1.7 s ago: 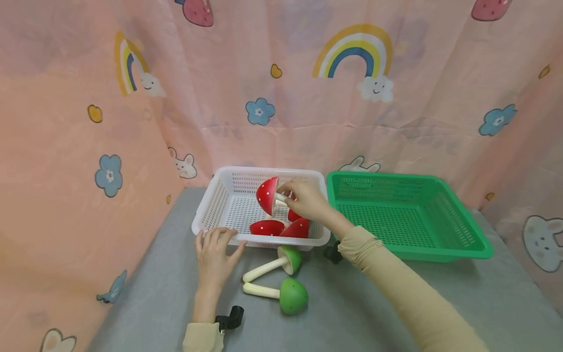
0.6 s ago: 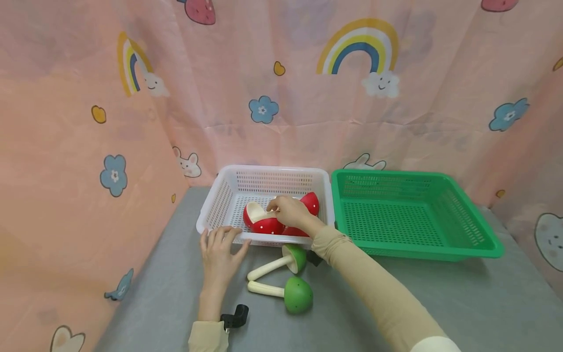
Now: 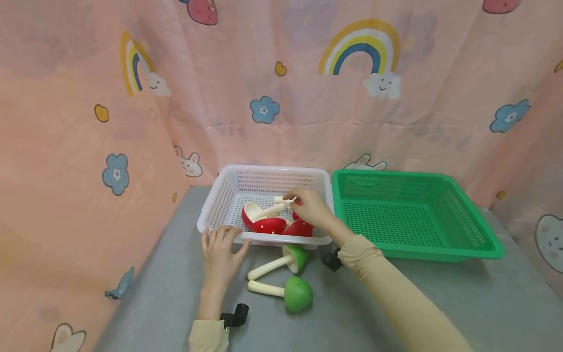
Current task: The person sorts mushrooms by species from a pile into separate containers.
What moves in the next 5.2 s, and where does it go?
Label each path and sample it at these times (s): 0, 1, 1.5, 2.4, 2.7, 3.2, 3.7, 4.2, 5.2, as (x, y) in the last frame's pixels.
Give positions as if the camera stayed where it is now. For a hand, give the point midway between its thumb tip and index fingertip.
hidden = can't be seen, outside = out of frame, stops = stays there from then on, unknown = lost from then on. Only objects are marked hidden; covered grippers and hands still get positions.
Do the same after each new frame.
green-capped toy mushroom: (289, 293) (289, 293) (289, 293) (289, 293) (289, 293) (294, 293) (310, 291) (347, 278) (412, 252)
left hand: (255, 235) (265, 246) (284, 272) (285, 292) (284, 291) (288, 286) (301, 283) (333, 272) (389, 244)
right hand: (295, 202) (351, 208) (384, 220) (441, 244) (443, 248) (446, 251) stops

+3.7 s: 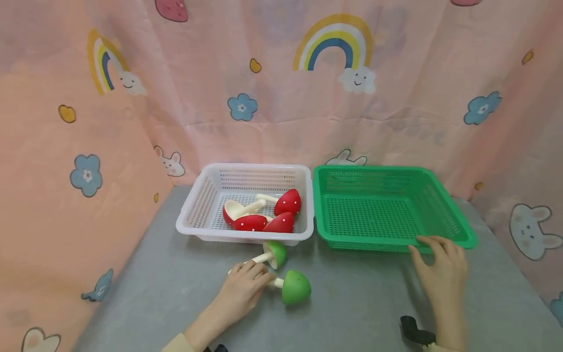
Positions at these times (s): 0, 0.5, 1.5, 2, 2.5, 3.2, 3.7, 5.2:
green-capped toy mushroom: (288, 286) (322, 273) (383, 245) (387, 221) (384, 225) (345, 206) stops
left hand: (279, 279) (310, 267) (364, 238) (369, 221) (369, 222) (363, 226) (363, 233) (285, 255)

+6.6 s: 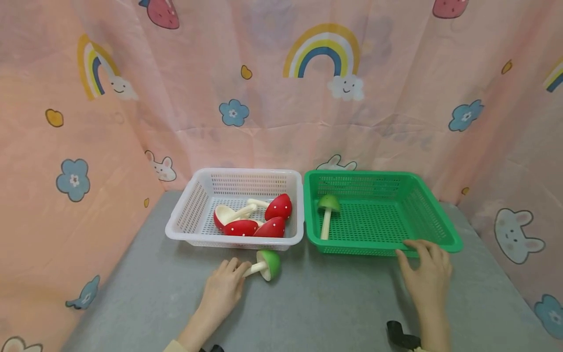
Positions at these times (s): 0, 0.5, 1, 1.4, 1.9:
green-capped toy mushroom: (261, 266) (288, 271) (326, 253) (354, 234) (367, 226)
left hand: (255, 271) (279, 273) (317, 256) (342, 236) (358, 225)

